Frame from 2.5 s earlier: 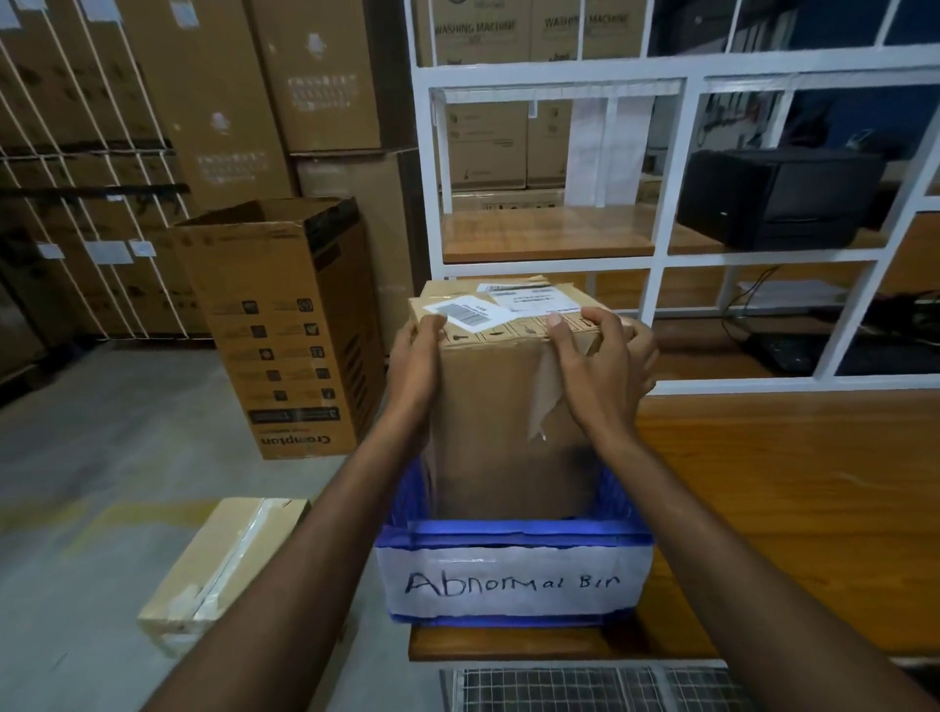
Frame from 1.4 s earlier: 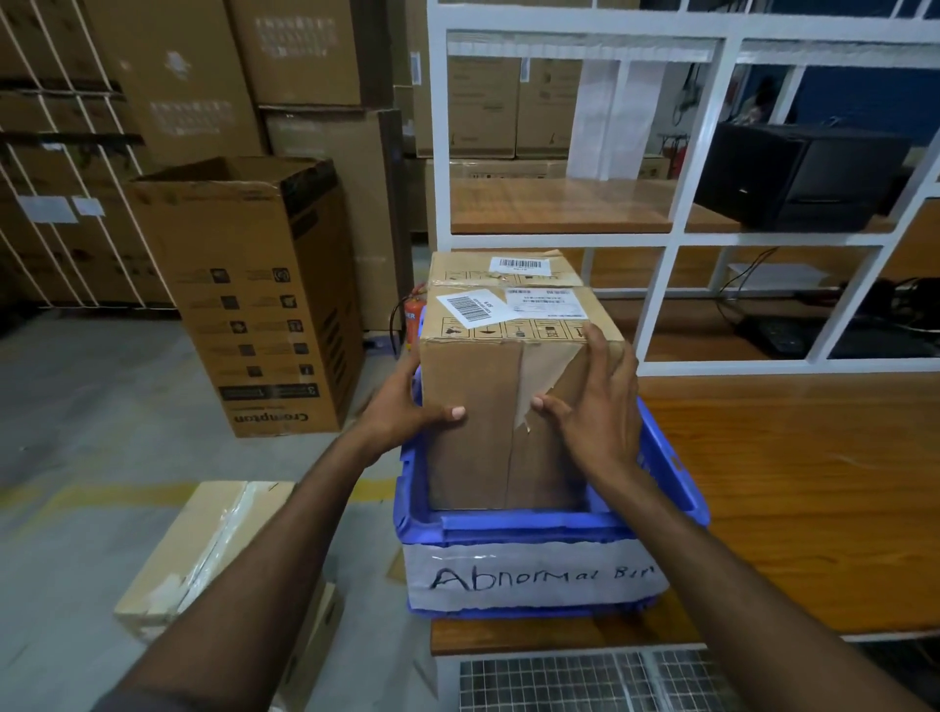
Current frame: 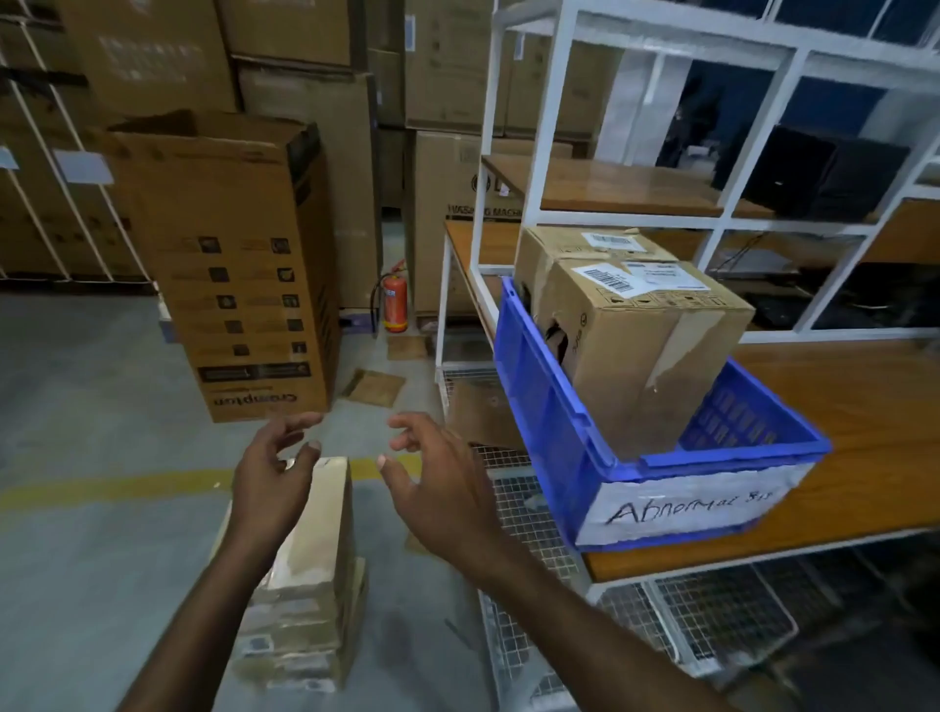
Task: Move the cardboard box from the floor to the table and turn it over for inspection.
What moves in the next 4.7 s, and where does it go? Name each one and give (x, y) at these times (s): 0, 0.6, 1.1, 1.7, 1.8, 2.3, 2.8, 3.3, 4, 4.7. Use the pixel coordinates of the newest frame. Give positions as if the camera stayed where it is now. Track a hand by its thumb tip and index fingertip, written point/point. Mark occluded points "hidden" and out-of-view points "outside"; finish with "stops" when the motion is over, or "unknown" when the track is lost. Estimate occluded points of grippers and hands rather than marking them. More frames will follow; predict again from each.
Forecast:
taped PICO cardboard box: (294, 543) (294, 543) (294, 543) (284, 518) (284, 522) (283, 513) (277, 442) (281, 451) (686, 636) outside
left hand: (312, 442)/(320, 416) (236, 461)/(235, 444) (207, 455)/(203, 446) (248, 546)/(226, 530) (252, 546)/(229, 523) (263, 542)/(230, 531) (246, 482)/(194, 461) (242, 511)/(164, 467) outside/(547, 641) unknown
right hand: (383, 458)/(390, 426) (293, 465)/(297, 440) (271, 479)/(283, 453) (293, 558)/(343, 522) (292, 564)/(335, 520) (282, 545)/(321, 506) (270, 505)/(316, 448) (324, 565)/(353, 445) outside/(855, 651) outside

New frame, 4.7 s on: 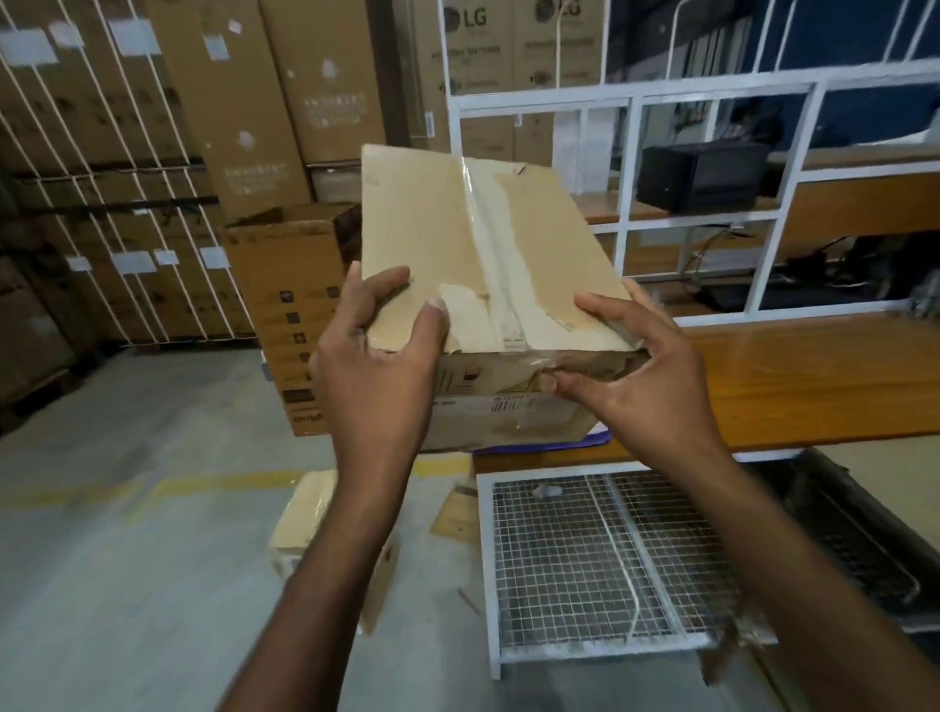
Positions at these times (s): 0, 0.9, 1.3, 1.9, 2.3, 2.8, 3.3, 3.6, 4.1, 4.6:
taped PICO cardboard box: (492, 294) (806, 254) (751, 311) (710, 345) (710, 344) (710, 345) (762, 309) (758, 305) (742, 314) (744, 312)
left hand: (430, 307)/(407, 275) (741, 276)/(725, 257) (706, 325)/(693, 310) (685, 358)/(669, 349) (731, 369)/(684, 350) (709, 384)/(661, 351) (707, 279)/(692, 257) (749, 287)/(718, 279) (710, 304)/(706, 287) (699, 323)/(653, 288)
right hand: (549, 391)/(570, 298) (810, 321)/(829, 265) (764, 358)/(778, 315) (728, 388)/(732, 348) (717, 385)/(718, 346) (734, 387)/(744, 349) (772, 273)/(779, 261) (751, 279)/(743, 276) (751, 309)/(737, 284) (752, 344)/(795, 281)

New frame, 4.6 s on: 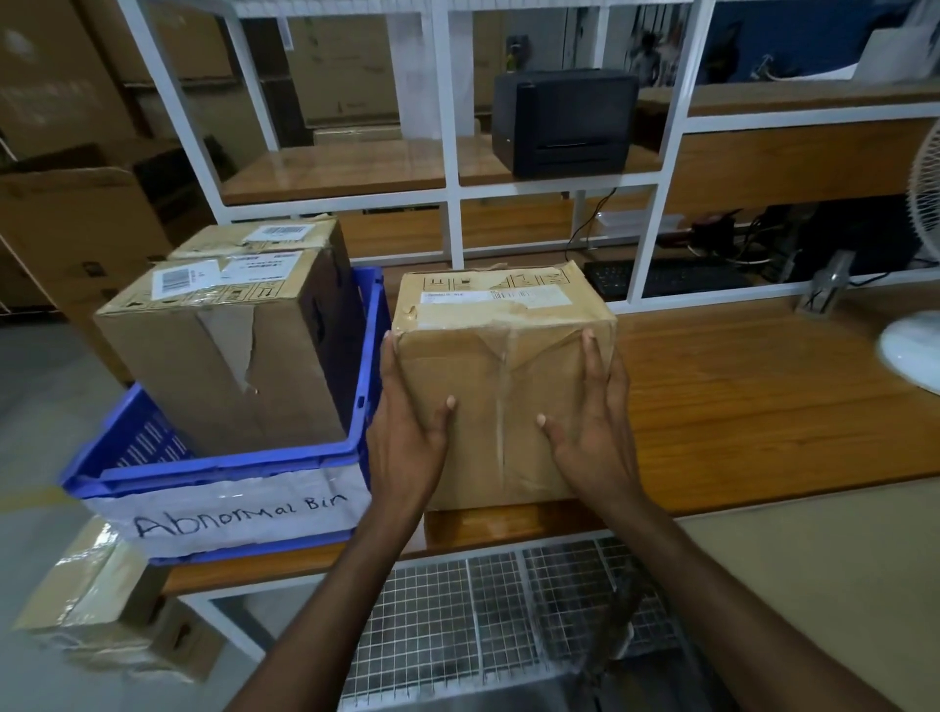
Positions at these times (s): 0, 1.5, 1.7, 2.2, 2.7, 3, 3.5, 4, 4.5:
taped PICO cardboard box: (502, 385) (507, 429) (509, 430) (507, 430) (511, 370) (508, 361) (509, 364) (506, 327) (498, 383)
left hand: (454, 390)/(377, 334) (492, 423)/(485, 389) (493, 423)/(484, 389) (486, 493)/(450, 425) (465, 328)/(445, 287) (528, 387)/(495, 321) (507, 354)/(475, 307) (516, 397)/(416, 308) (512, 438)/(438, 393)
right hand: (540, 415)/(593, 325) (528, 426)/(523, 391) (529, 424)/(522, 390) (552, 463)/(579, 434) (546, 338)/(561, 303) (533, 357)/(531, 323) (540, 353)/(584, 305) (552, 353)/(592, 266) (525, 424)/(493, 354)

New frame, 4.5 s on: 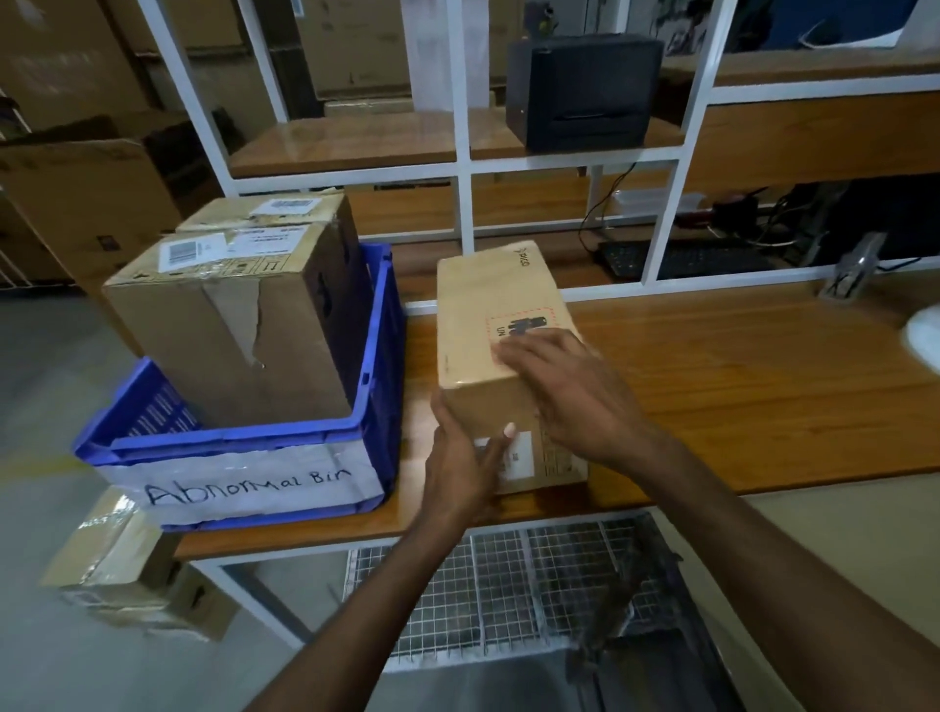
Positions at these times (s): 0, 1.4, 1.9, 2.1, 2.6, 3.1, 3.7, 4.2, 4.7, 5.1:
taped PICO cardboard box: (504, 364) (515, 324) (535, 352) (530, 355) (523, 351) (521, 352) (496, 415) (495, 421) (497, 419) (511, 376)
left hand: (516, 419)/(443, 372) (487, 294)/(428, 243) (529, 293)/(526, 271) (526, 299)/(522, 285) (512, 317)/(477, 277) (470, 302)/(430, 251) (478, 347)/(477, 328) (493, 367)/(479, 338) (486, 476)/(425, 401) (462, 308)/(437, 251)
right hand: (530, 406)/(499, 334) (550, 306)/(581, 220) (556, 291)/(548, 267) (553, 298)/(544, 274) (575, 301)/(591, 275) (567, 300)/(593, 240) (515, 352)/(510, 335) (514, 365)/(517, 352) (538, 457)/(580, 396) (552, 305)/(569, 257)

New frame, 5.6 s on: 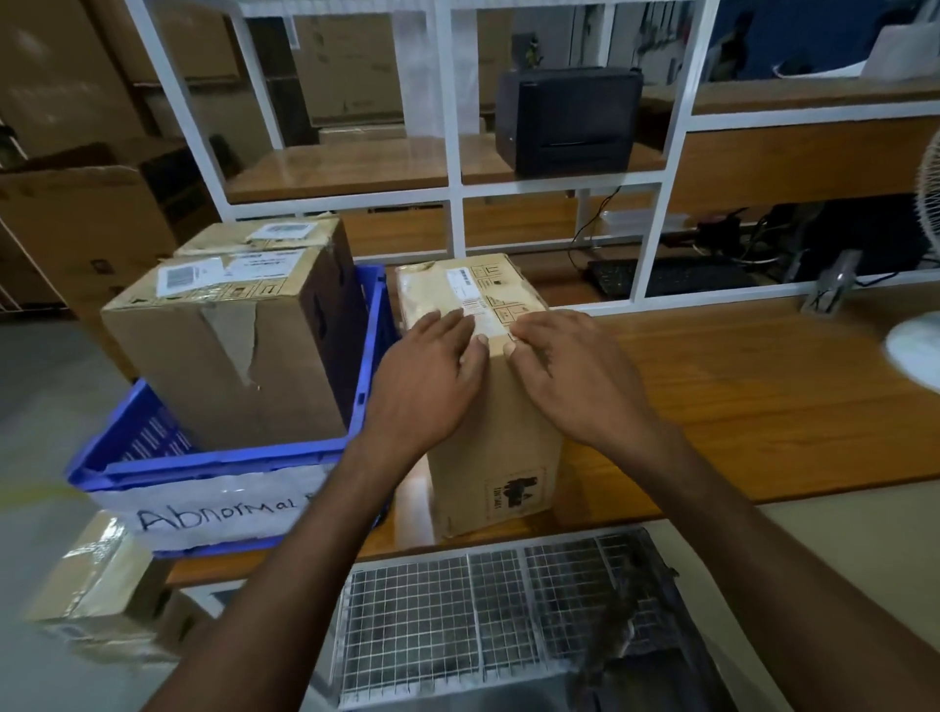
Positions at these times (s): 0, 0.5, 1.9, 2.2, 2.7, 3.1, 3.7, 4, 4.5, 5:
taped PICO cardboard box: (485, 393) (483, 390) (500, 339) (502, 368) (488, 389) (475, 345) (456, 342) stops
left hand: (478, 335)/(473, 315) (480, 333)/(470, 308) (460, 230)/(412, 235) (449, 369)/(401, 335) (446, 436)/(406, 414) (433, 403)/(402, 378) (434, 385)/(388, 339) (433, 386)/(404, 342) (429, 398)/(405, 343) (429, 421)/(401, 361)
right hand: (516, 338)/(513, 322) (514, 342)/(513, 323) (484, 365)/(582, 348) (530, 420)/(604, 324) (541, 443)/(553, 360) (531, 402)/(542, 329) (505, 388)/(513, 330) (498, 391)/(507, 336) (499, 384)/(506, 331) (505, 388)/(517, 338)

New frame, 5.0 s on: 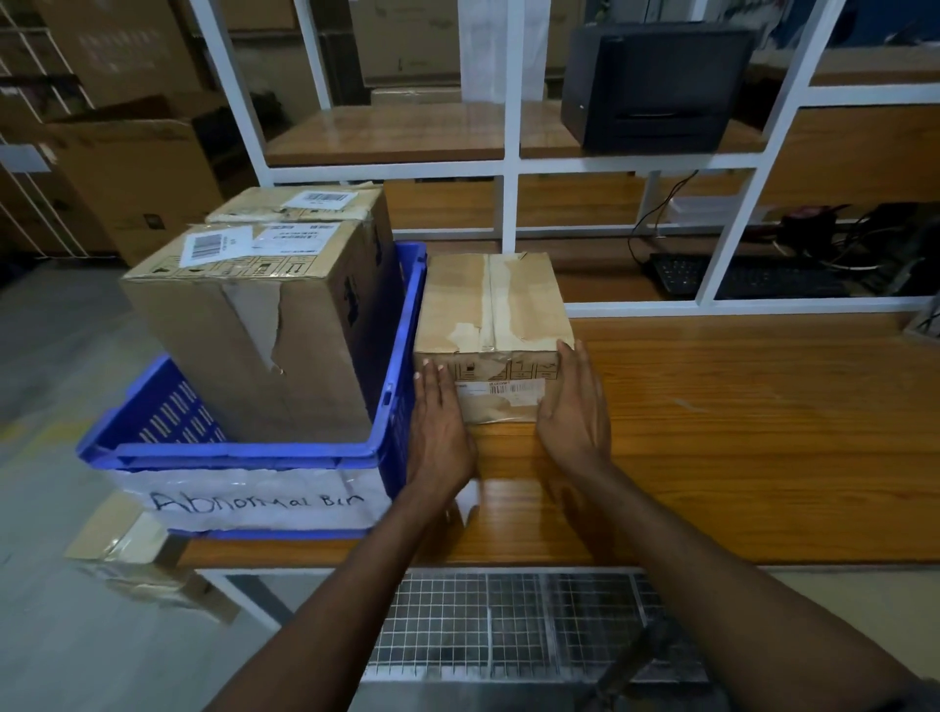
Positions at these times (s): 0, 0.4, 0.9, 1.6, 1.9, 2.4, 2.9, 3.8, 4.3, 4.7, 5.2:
cardboard box with shiny tape and barcode label: (122, 539) (122, 539) (122, 539) (122, 539) (122, 539) (122, 539) (106, 512) (109, 477) outside outside outside
left hand: (459, 426)/(434, 358) (441, 459)/(442, 407) (353, 499)/(341, 470) outside outside outside (59, 546)/(44, 531) (60, 506)/(42, 502) outside outside outside
right hand: (547, 397)/(566, 342) (522, 444)/(535, 390) (402, 483)/(415, 444) outside outside (2, 515)/(27, 486) (106, 541)/(134, 514) (109, 513)/(156, 487) outside/(16, 422) outside outside

